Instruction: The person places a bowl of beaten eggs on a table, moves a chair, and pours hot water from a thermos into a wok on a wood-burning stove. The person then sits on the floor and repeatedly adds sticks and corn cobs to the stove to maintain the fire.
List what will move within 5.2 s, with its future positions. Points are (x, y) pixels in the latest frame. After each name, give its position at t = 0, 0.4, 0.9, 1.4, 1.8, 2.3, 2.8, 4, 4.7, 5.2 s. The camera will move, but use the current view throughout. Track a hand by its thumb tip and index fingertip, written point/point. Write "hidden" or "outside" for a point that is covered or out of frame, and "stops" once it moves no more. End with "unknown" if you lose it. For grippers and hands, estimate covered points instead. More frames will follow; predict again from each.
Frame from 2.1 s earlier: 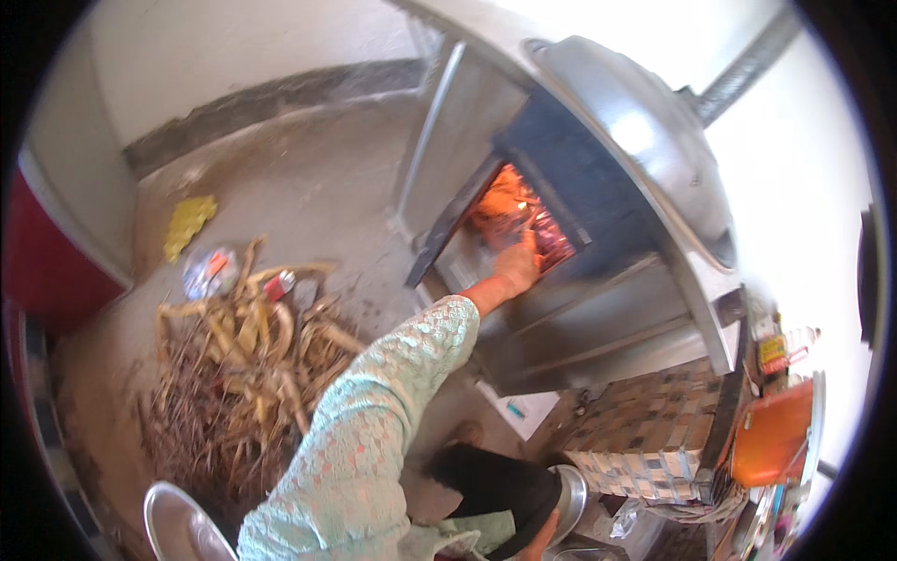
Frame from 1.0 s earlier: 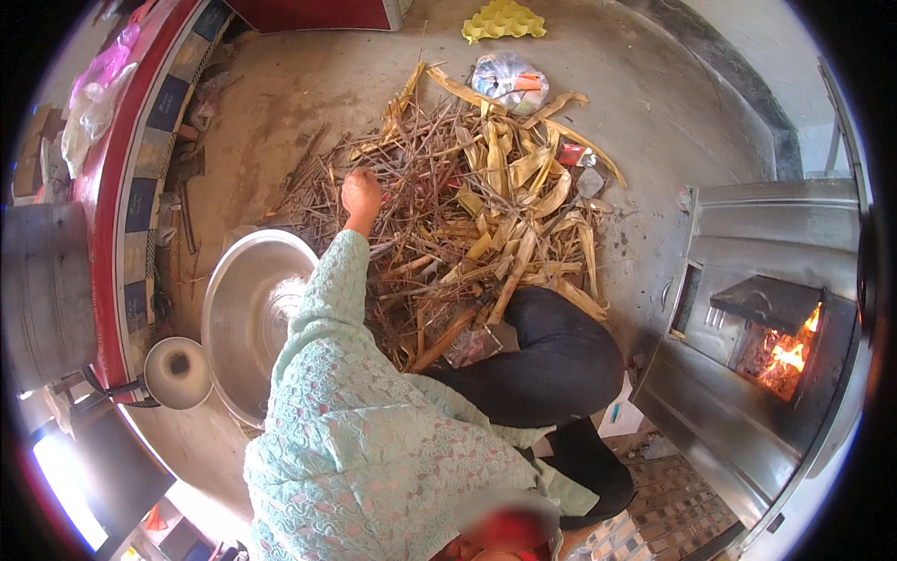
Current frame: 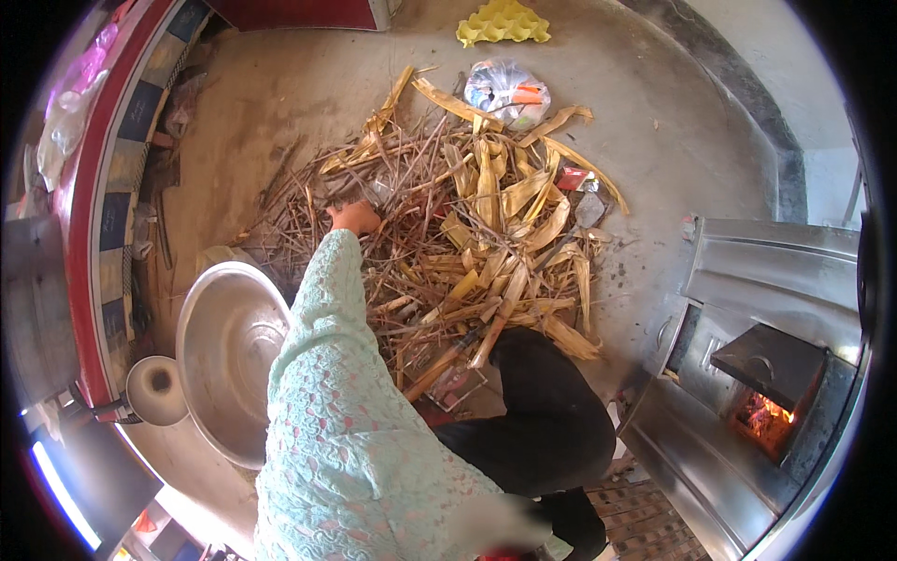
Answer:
thick wooden stick: hidden hidden (400, 150) (460, 259) (424, 277) (414, 273) (439, 356) (420, 352) (627, 400) (732, 433)
crumpled clear plastic bag: hidden hidden hidden (417, 233) (417, 233) (417, 233) (419, 282) (429, 264) (441, 250) (441, 250)
left hand: (370, 217)/(365, 209) (374, 234)/(371, 224) (357, 188)/(355, 178) (434, 297)/(429, 270) (450, 342)/(449, 313) (451, 311)/(444, 302) (453, 388)/(455, 379) (444, 389)/(444, 379) (539, 446)/(559, 450) (696, 442)/(717, 421)

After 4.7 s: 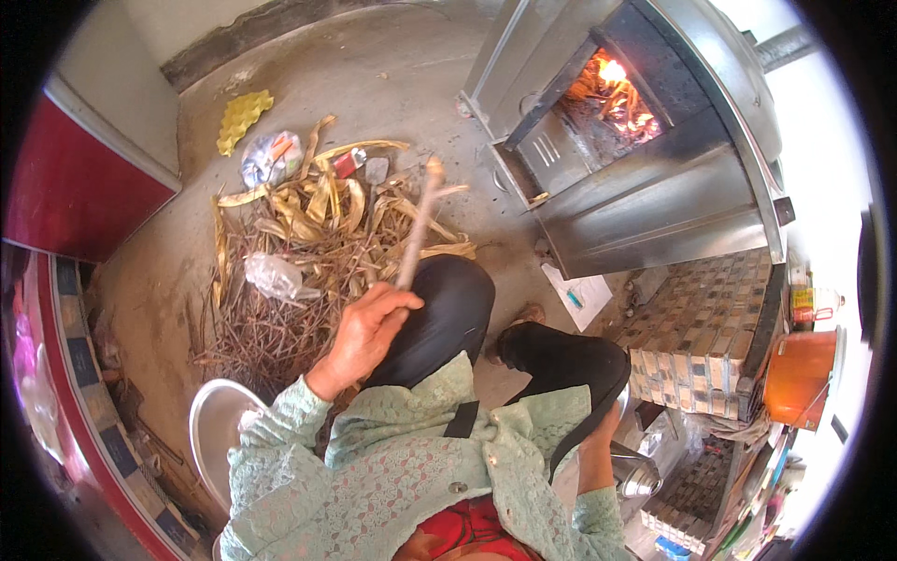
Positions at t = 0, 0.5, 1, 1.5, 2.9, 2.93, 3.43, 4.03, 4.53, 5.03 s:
thick wooden stick: (418, 229) (584, 162) hidden hidden hidden hidden hidden hidden hidden hidden
small bunch of sticks: hidden hidden hidden hidden (284, 268) (284, 266) (266, 216) (478, 201) (513, 143) (513, 128)
left hand: (400, 315)/(413, 303) (568, 201)/(568, 172) (605, 152)/(609, 140) (261, 298)/(262, 295) (311, 287)/(293, 270) (305, 288)/(285, 268) (295, 248)/(287, 249) (444, 232)/(453, 222) (480, 199)/(479, 196) (494, 167)/(484, 172)
right hand: (614, 397)/(600, 386) (612, 396)/(599, 384) (596, 406)/(604, 394) (617, 388)/(614, 378) (622, 388)/(610, 379) (621, 386)/(609, 378) (616, 381)/(601, 372) (614, 390)/(599, 381) stops

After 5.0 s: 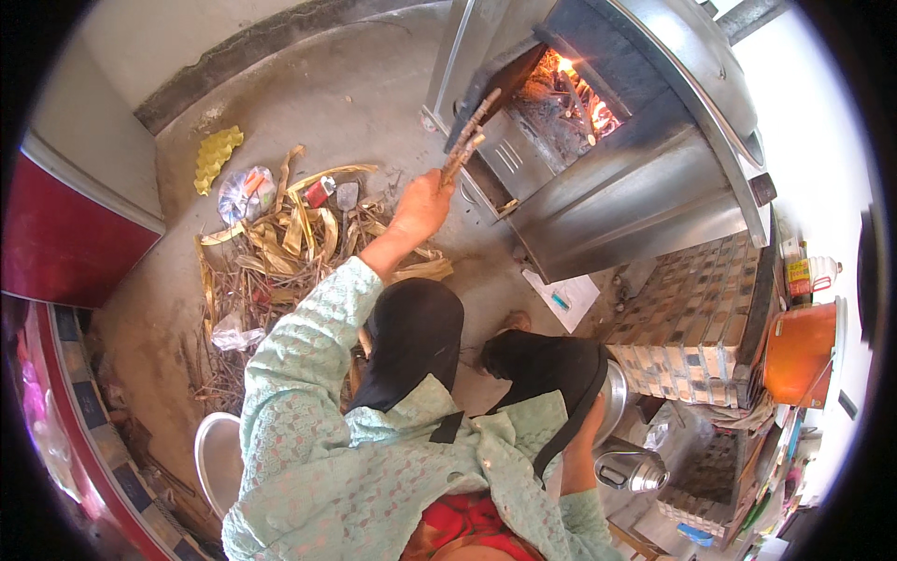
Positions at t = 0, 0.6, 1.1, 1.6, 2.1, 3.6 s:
small bunch of sticks: (465, 142) (574, 129) hidden hidden hidden hidden
dark metal stove door: (491, 90) (467, 62) stops
left hand: (451, 184)/(442, 190) (590, 102)/(591, 108) (414, 213)/(414, 208) (354, 327)/(358, 321) (372, 276)/(373, 270) (503, 157)/(503, 140)
right hand: (599, 395)/(586, 389) (592, 402)/(595, 391) (601, 401)/(593, 392) (597, 393)/(590, 385) (601, 391)/(587, 387) (580, 391)/(571, 387)

